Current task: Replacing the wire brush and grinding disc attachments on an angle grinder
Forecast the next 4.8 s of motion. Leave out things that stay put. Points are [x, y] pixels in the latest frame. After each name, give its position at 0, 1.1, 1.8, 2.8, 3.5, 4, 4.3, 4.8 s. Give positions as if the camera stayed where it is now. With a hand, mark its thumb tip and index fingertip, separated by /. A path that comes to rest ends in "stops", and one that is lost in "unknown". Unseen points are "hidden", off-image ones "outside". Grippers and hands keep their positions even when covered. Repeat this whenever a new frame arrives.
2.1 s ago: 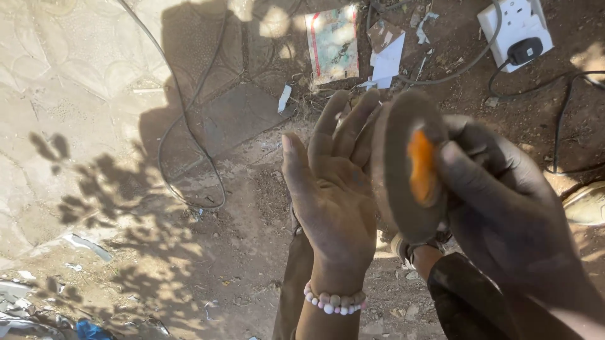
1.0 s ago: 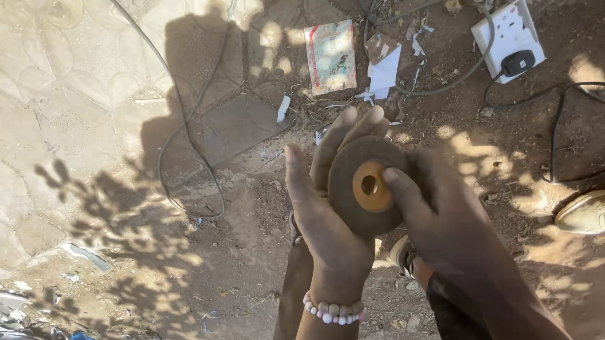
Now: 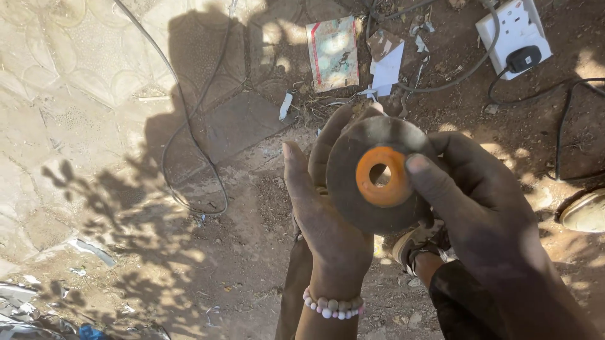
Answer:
grey and orange grinding disc: [380, 175] [377, 167] [397, 152] [454, 132] [372, 165] [334, 175] [376, 161] [365, 165]
left hand: [285, 149]/[349, 114] [279, 149]/[348, 105] [351, 144]/[376, 112] [355, 142]/[384, 108] [321, 144]/[355, 105] [298, 149]/[326, 117] [321, 141]/[367, 107] [307, 144]/[348, 108]
right hand: [409, 160]/[401, 164] [403, 166]/[393, 161] [366, 182]/[381, 116] [436, 134]/[431, 106] [363, 203]/[370, 129] [369, 178]/[382, 117] [375, 177]/[373, 118] [354, 194]/[356, 132]

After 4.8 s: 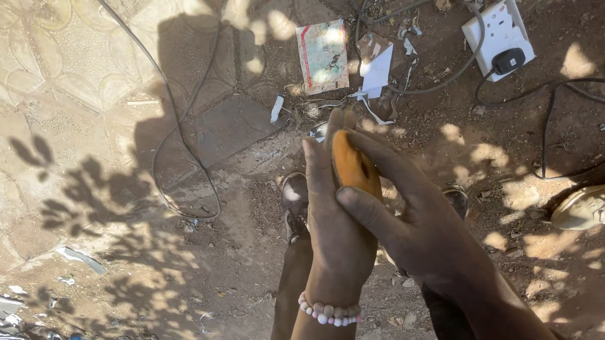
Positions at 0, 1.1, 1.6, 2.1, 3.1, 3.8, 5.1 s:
grey and orange grinding disc: [356, 168] [356, 157] [429, 130] [383, 155] [411, 142] [463, 119] [400, 146]
left hand: [298, 148]/[339, 111] [301, 146]/[375, 111] [359, 160]/[405, 114] [310, 150]/[365, 110] [357, 160]/[404, 112] [339, 146]/[378, 119] [362, 149]/[385, 114]
right hand: [346, 196]/[348, 135] [375, 179]/[398, 110] [404, 162]/[433, 89] [396, 175]/[455, 77] [383, 166]/[421, 97] [418, 151]/[473, 81] [368, 168]/[413, 103]

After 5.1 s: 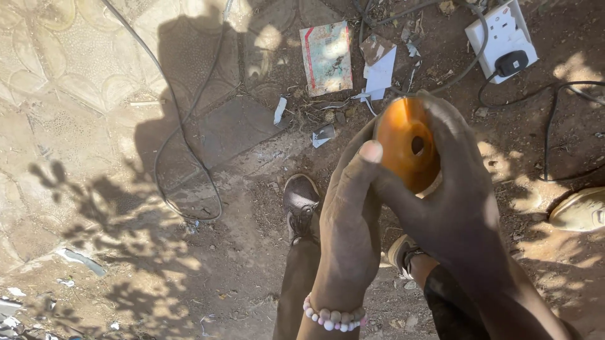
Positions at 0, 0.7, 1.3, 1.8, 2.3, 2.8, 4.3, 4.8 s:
grey and orange grinding disc: [409, 144] [453, 121] [405, 144] [420, 136] [414, 139] [409, 135] outside hidden
left hand: [372, 148]/[393, 112] [358, 145]/[377, 117] [378, 151]/[394, 111] [362, 144]/[381, 122] [380, 146]/[391, 120] [405, 164]/[410, 112] [483, 296]/[475, 273] outside
right hand: [376, 167]/[422, 102] [404, 149]/[469, 83] [377, 168]/[427, 98] [390, 151]/[426, 98] [387, 154]/[414, 102] [386, 158]/[416, 96] outside unknown

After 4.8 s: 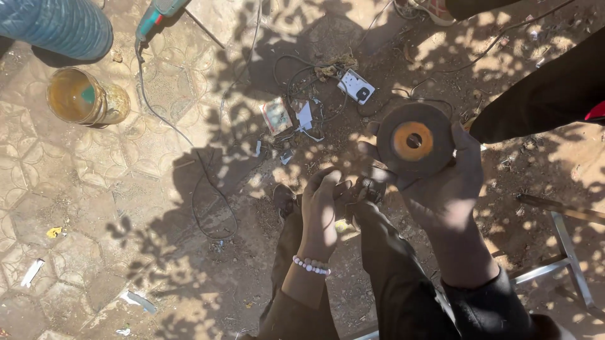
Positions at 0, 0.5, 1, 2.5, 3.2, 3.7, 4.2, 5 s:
grey and orange grinding disc: [414, 141] [504, 191] outside [561, 267] [558, 283] [558, 299] [523, 302] [469, 294]
left hand: [338, 175]/[339, 174] [398, 196]/[385, 180] [474, 204]/[466, 173] [491, 244]/[464, 196] [467, 238]/[461, 216] [469, 252]/[451, 220] [524, 288]/[497, 262] [464, 292]/[460, 278]
right hand: [460, 126]/[411, 115] [540, 174]/[516, 173] outside/[599, 210] [598, 276]/[559, 233] [588, 293]/[551, 248] [589, 310]/[552, 264] [570, 319]/[526, 282] [501, 288]/[469, 276]

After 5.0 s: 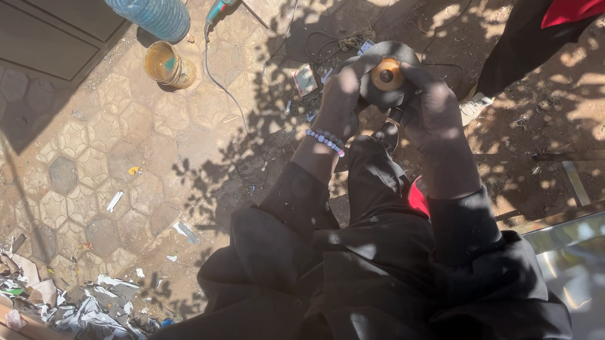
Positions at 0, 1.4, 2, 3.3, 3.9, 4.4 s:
grey and orange grinding disc: [388, 76] [382, 83] [385, 83] [523, 85] [430, 55] [324, 109]
teal and grey angle grinder: hidden hidden hidden outside [371, 35] [338, 136]
left hand: [376, 59]/[381, 63] [372, 66]/[378, 71] [374, 63]/[378, 74] outside [408, 87]/[391, 88] [287, 108]/[313, 108]
right hand: [405, 66]/[391, 70] [398, 74]/[388, 79] [400, 75]/[378, 67] [540, 89]/[534, 78] [449, 33]/[414, 43] [328, 93]/[324, 90]

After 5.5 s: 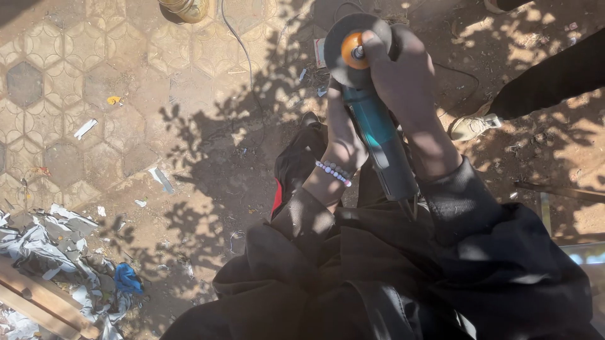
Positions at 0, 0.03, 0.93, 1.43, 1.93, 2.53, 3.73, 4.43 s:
round metal lock nut: hidden hidden hidden [453, 44] [439, 57] [425, 72] [361, 63] [359, 63]
left hand: [336, 66]/[377, 80] [336, 65]/[378, 80] [341, 75]/[384, 81] [340, 78]/[390, 89] [336, 81]/[394, 87] [338, 84]/[392, 89] [337, 85]/[383, 97] [337, 86]/[383, 98]

